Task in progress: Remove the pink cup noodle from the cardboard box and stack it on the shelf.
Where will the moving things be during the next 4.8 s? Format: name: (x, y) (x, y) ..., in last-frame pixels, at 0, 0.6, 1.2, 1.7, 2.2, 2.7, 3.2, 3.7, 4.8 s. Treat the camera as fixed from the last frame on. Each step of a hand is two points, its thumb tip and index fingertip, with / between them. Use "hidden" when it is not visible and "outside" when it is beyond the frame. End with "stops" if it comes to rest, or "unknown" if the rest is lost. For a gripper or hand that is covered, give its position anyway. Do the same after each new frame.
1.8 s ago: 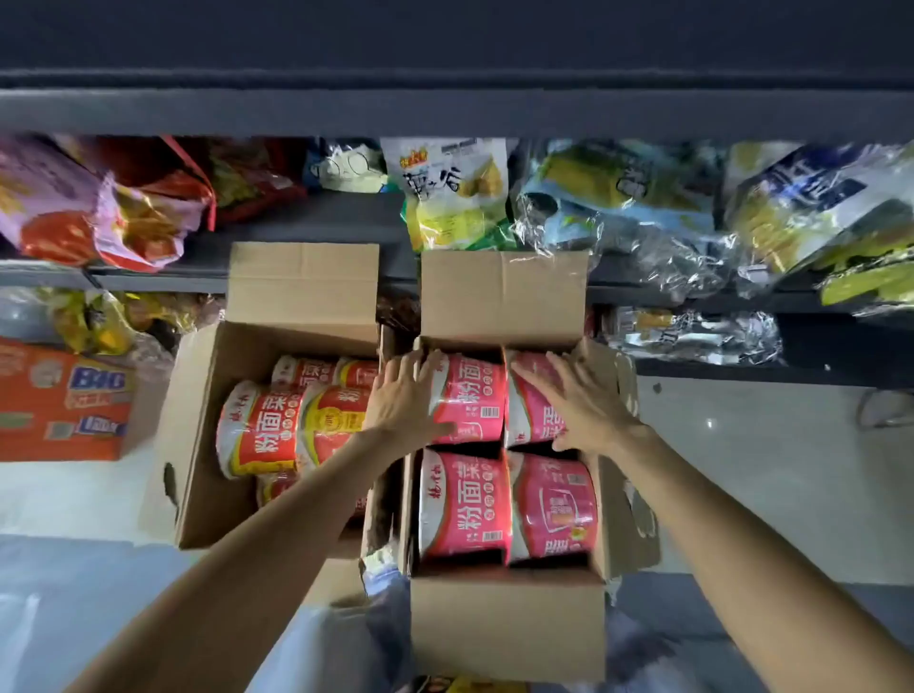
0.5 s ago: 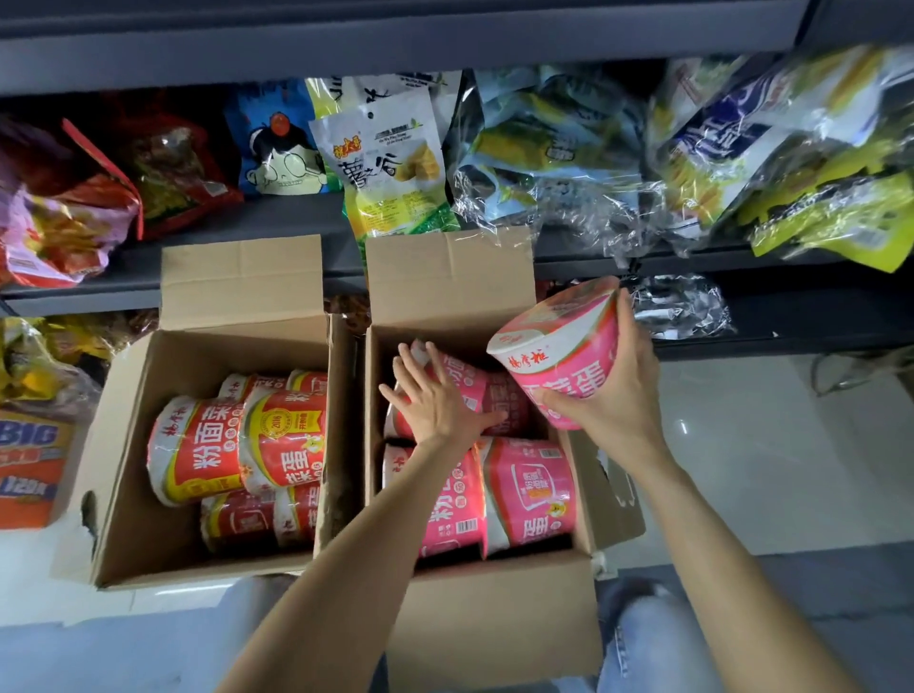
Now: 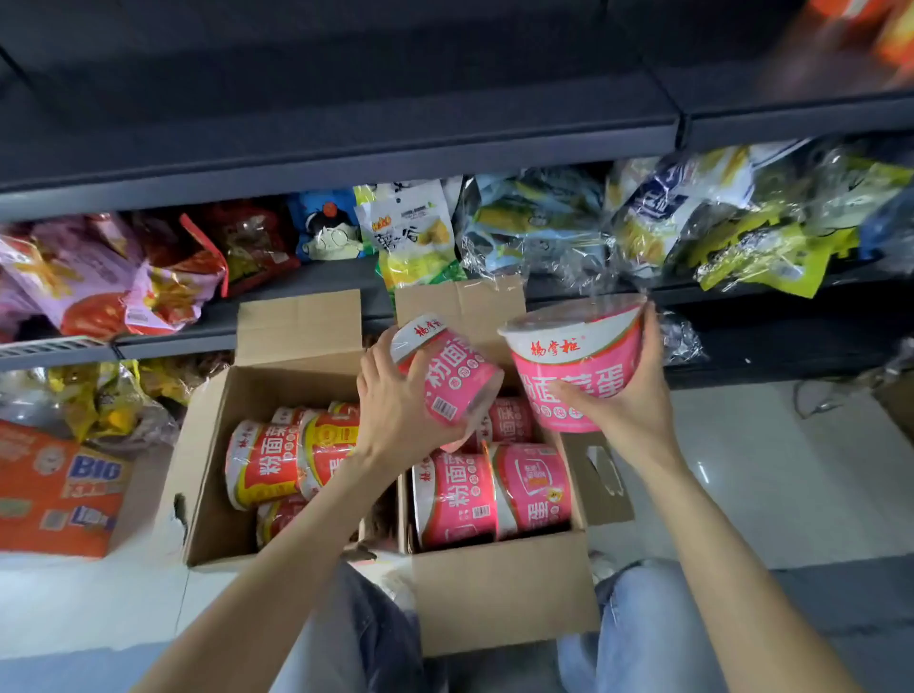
pink cup noodle: (576, 364) (550, 77) (523, 182) (524, 112) (546, 50) (552, 9) (551, 22) stops
pink cup noodle: (447, 376) (189, 16) outside outside outside outside hidden hidden hidden
pink cup noodle: (531, 489) (531, 489) (531, 489) (531, 489) (531, 489) (531, 489) (531, 489) (514, 484) (559, 397)
pink cup noodle: (456, 499) (456, 499) (456, 499) (456, 499) (456, 499) (456, 499) (456, 499) (455, 493) (472, 450)
left hand: (478, 413)/(426, 343) (359, 220)/(299, 69) (460, 143)/outside (520, 82)/outside outside outside (423, 431)/(411, 384) (458, 529)/(458, 440) (511, 471)/(446, 411)
right hand: (546, 389)/(639, 298) (470, 52)/outside (415, 104)/outside outside outside (569, 54)/(571, 12) (504, 473)/(488, 394) (527, 524)/(490, 432) (532, 421)/(612, 364)

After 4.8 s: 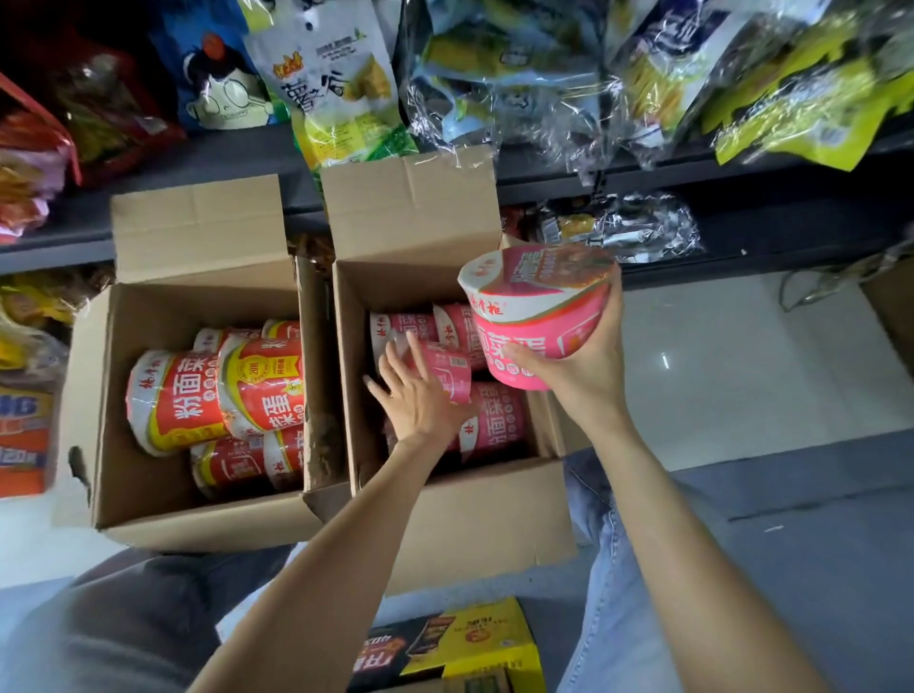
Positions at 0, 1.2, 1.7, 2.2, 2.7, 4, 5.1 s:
pink cup noodle: (540, 314) outside outside outside outside stops
pink cup noodle: (433, 379) hidden hidden outside outside stops
pink cup noodle: (460, 329) (460, 329) (460, 329) (460, 329) (460, 329) (451, 317) outside
right hand: (504, 348)/(608, 267) outside unknown

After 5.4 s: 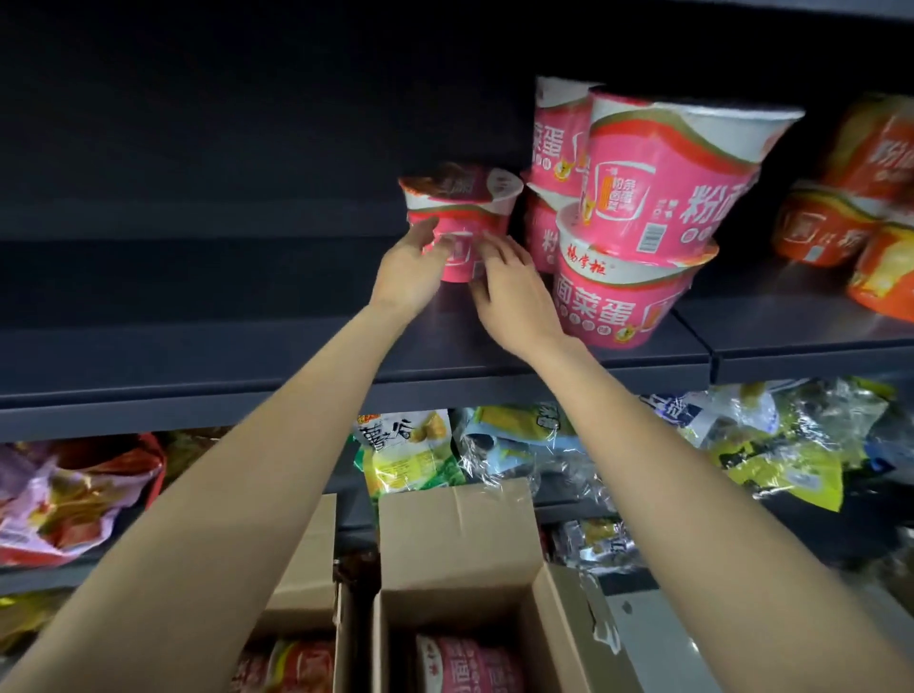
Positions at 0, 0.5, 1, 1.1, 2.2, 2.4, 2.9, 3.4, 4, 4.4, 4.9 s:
pink cup noodle: (460, 220) hidden hidden hidden (454, 239) stops
pink cup noodle: (457, 666) (457, 666) (439, 684) (436, 683) (430, 311) (439, 166) (460, 135) stops
pink cup noodle: outside outside outside outside outside outside outside outside outside outside (500, 673)
left hand: (450, 237)/(443, 217) (399, 578)/(400, 564) (390, 660)/(369, 606) (389, 660)/(369, 606) (462, 429)/(305, 267) (468, 235)/(343, 133) (445, 185)/(415, 132) (394, 367)/(404, 345) outside/(375, 669) outside/(375, 673) (418, 686)/(415, 626)
right hand: (478, 279)/(480, 237) (474, 597)/(461, 588) outside/(449, 630) (410, 692)/(450, 630) (440, 441)/(537, 293) (447, 259)/(532, 171) (464, 224)/(500, 135) (495, 414)/(483, 389) outside outside outside/(542, 568)

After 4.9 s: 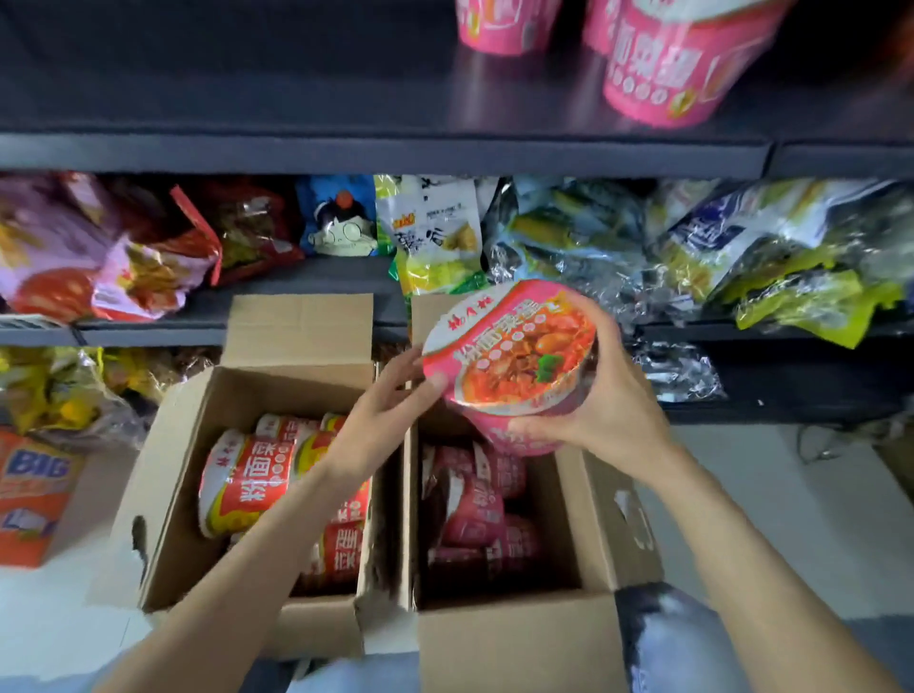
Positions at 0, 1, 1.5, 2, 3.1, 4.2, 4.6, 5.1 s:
pink cup noodle: (511, 364) (532, 10) hidden hidden outside stops
pink cup noodle: (468, 510) (468, 510) (468, 510) (460, 502) outside outside stops
left hand: (443, 377)/(442, 347) (476, 44)/outside (426, 404)/(405, 372) (416, 442)/(409, 403) (473, 178)/(317, 8) (230, 255)/(253, 239) (312, 453)/(309, 413) (424, 455)/(406, 397)
right hand: (506, 435)/(558, 293) (559, 62)/outside (474, 435)/(468, 408) (446, 513)/(446, 462) (449, 84)/outside (387, 325)/(380, 304) (353, 458)/(349, 422) (477, 478)/(474, 426)

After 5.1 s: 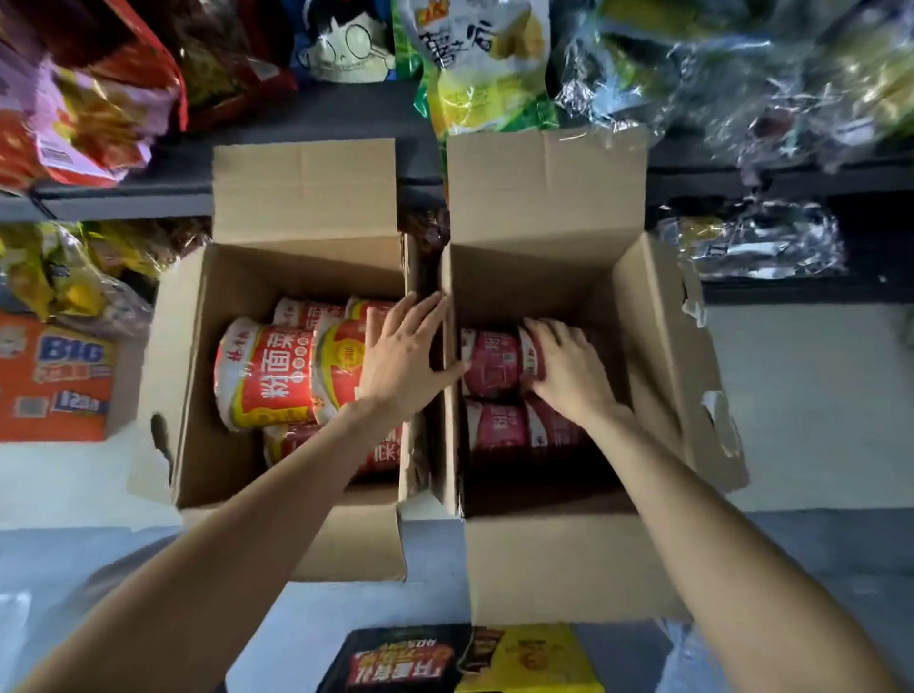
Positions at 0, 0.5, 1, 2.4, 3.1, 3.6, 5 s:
pink cup noodle: (491, 361) (490, 357) (499, 345) outside hidden hidden outside
left hand: (470, 356)/(446, 285) (468, 337)/(447, 274) (469, 342)/(445, 271) outside (476, 270)/(474, 235) (460, 321)/(440, 272) (401, 292)/outside
right hand: (530, 378)/(528, 318) (476, 374)/(478, 327) (491, 388)/(500, 307) outside (560, 303)/(559, 270) (517, 352)/(536, 323) unknown

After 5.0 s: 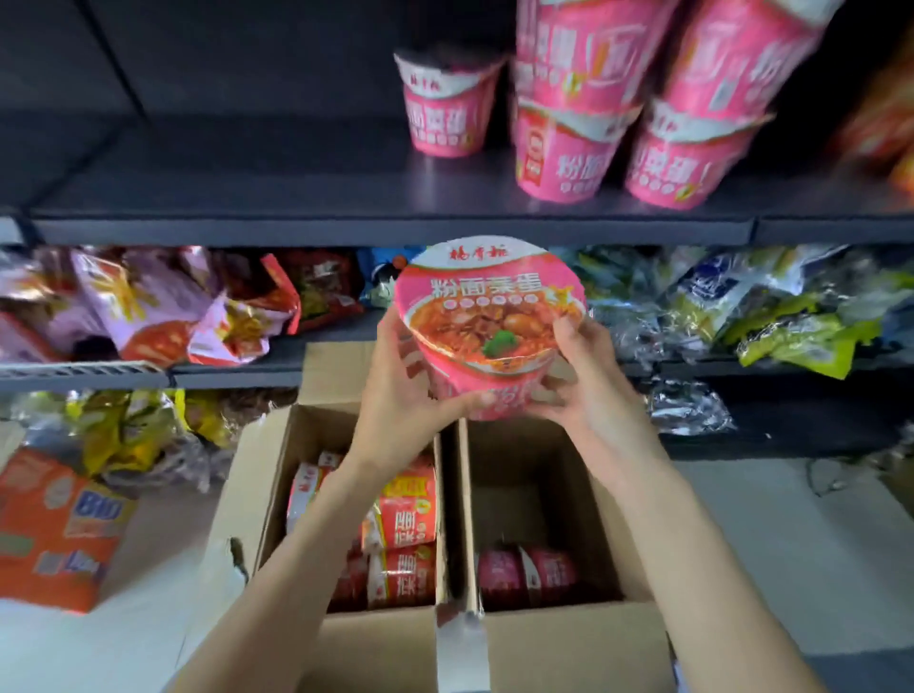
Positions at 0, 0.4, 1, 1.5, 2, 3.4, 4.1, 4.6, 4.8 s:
pink cup noodle: (490, 326) (423, 63) outside (448, 29) hidden hidden hidden hidden hidden
pink cup noodle: (500, 574) (500, 574) (500, 574) (500, 574) (500, 574) (493, 538) stops
pink cup noodle: (548, 572) (548, 572) (548, 572) (548, 572) (548, 572) (548, 572) (540, 532) (541, 509) (541, 509)
left hand: (498, 396)/(426, 305) (454, 139)/(352, 57) (422, 41)/outside (438, 207)/(448, 187) (480, 459)/(465, 424) (472, 462)/(462, 432) stops
right hand: (546, 320)/(548, 314) (448, 95)/(474, 53) (439, 45)/outside (492, 253)/(484, 236) (520, 505)/(500, 484) (515, 537)/(497, 503) (523, 526)/(515, 513) (511, 545)/(495, 509) (492, 566)/(479, 521)

